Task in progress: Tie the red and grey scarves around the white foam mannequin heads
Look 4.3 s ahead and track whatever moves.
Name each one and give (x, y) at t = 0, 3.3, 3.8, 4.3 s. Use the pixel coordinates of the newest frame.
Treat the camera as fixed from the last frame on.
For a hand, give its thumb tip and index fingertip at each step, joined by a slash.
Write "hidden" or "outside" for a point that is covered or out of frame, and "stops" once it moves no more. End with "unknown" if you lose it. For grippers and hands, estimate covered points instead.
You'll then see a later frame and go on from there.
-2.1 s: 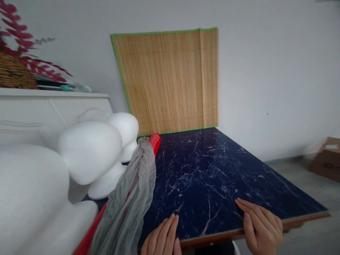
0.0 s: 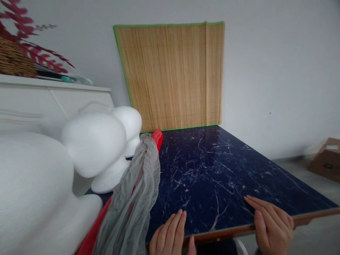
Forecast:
grey scarf: (135, 195) hidden (149, 152) (150, 134)

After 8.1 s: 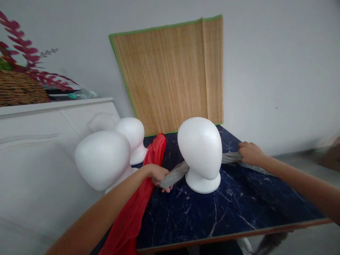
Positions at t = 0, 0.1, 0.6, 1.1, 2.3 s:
grey scarf: (180, 171) (180, 171) (218, 211) (221, 216) (210, 228)
left hand: (177, 191)/(178, 187) (181, 191)/(185, 187) (211, 191)/(209, 182) (205, 190)/(206, 186) outside
right hand: (242, 158)/(242, 160) (239, 165)/(243, 165) (210, 191)/(209, 189) (203, 190)/(203, 191) (217, 180)/(214, 170)

